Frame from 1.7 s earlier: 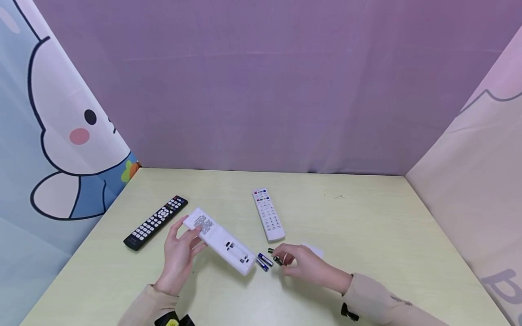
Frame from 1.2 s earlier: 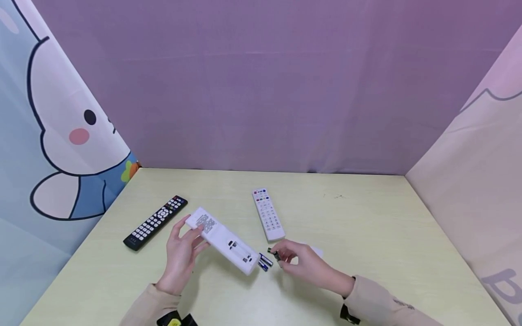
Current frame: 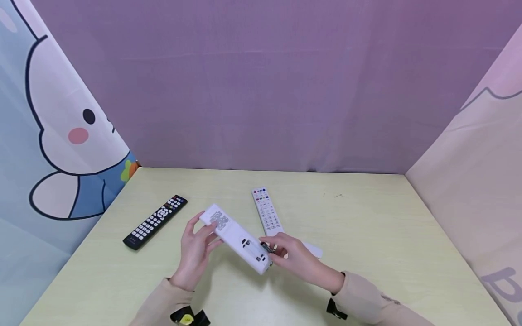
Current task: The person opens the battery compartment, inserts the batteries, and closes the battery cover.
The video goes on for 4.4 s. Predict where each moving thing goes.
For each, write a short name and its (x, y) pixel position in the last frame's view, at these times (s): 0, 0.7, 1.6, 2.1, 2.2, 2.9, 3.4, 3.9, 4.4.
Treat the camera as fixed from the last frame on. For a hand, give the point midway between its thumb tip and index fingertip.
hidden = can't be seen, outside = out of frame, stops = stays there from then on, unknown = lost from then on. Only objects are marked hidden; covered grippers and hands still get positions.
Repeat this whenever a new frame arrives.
green and black battery: (266, 247) (264, 251) (261, 251) (260, 253) (260, 253) (259, 252) (259, 252) (255, 254) (247, 255)

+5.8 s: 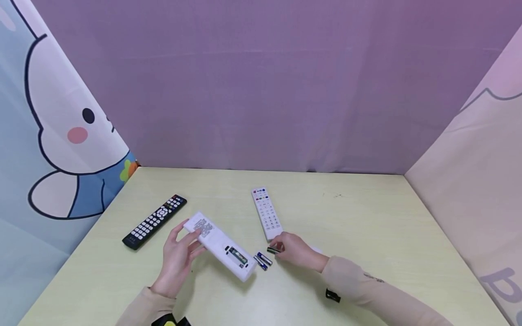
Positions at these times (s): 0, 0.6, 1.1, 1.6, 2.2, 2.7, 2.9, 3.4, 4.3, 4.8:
large white remote control: (220, 246) (222, 246) (223, 247) (225, 245) (231, 245) (235, 245) (236, 245) (239, 244) (243, 244) (244, 244)
green and black battery: (238, 255) (240, 256) (241, 256) (243, 255) (248, 255) (253, 255) (255, 255) (257, 255) (260, 254) hidden
green and black battery: (274, 250) (274, 251) (273, 251) (272, 247) (272, 242) (272, 241) (270, 241) (266, 248) (262, 251) (262, 256)
left hand: (191, 228) (192, 228) (193, 228) (196, 227) (200, 225) (204, 224) (207, 224) (209, 224) (214, 222) (215, 223)
right hand: (272, 254) (273, 256) (272, 256) (272, 252) (272, 245) (272, 242) (269, 243) (264, 249) (260, 245) (257, 250)

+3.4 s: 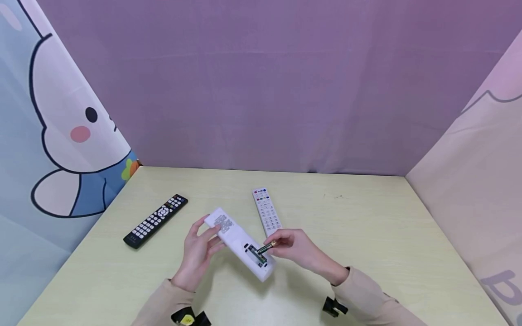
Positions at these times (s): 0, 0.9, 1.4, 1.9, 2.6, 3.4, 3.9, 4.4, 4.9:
green and black battery: (267, 247) (263, 250) (263, 255) (263, 256) (258, 255) (259, 259) stops
right hand: (265, 249) (261, 244) (258, 250) (256, 252) (258, 264) (259, 270) (259, 271) stops

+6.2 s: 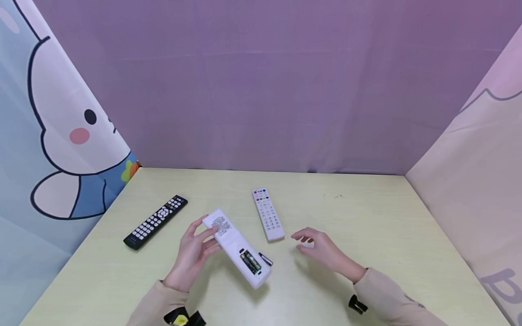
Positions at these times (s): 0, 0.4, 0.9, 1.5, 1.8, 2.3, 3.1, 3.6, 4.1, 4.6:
white battery cover: (307, 245) (307, 245) (305, 247) (304, 248) (304, 248) (298, 246) (282, 245) (273, 248) (266, 251) (264, 252)
right hand: (293, 243) (297, 244) (299, 246) (299, 250) (299, 250) (292, 244) (278, 237) (269, 240) (263, 244) (259, 246)

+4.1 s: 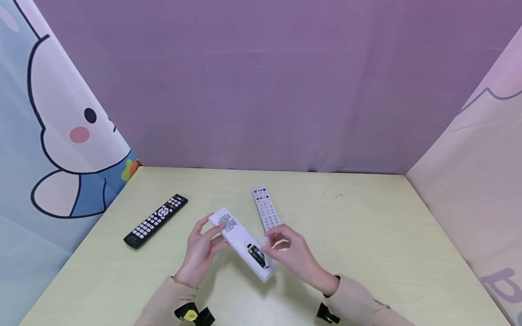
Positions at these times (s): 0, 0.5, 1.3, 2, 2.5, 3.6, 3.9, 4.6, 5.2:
white battery cover: (267, 251) (265, 252) (262, 253) (261, 256) (259, 258) (259, 260) (258, 259) (260, 255) (265, 251)
right hand: (263, 243) (259, 246) (254, 251) (252, 256) (253, 264) (252, 265) (252, 264) (256, 265) (261, 257)

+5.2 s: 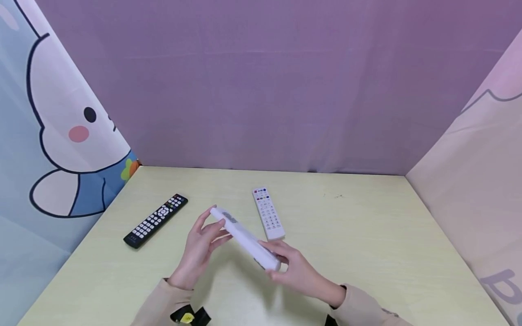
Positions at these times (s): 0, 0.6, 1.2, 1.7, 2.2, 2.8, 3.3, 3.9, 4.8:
large white remote control: (245, 239) (245, 241) (242, 240) (231, 238) (211, 240) (184, 241) (176, 234) (176, 233) (181, 232)
left hand: (217, 216) (219, 213) (217, 213) (212, 210) (205, 207) (198, 209) (194, 212) (194, 215) (196, 218)
right hand: (261, 258) (261, 255) (256, 258) (269, 258) (291, 252) (304, 251) (311, 248) (317, 248) (317, 249)

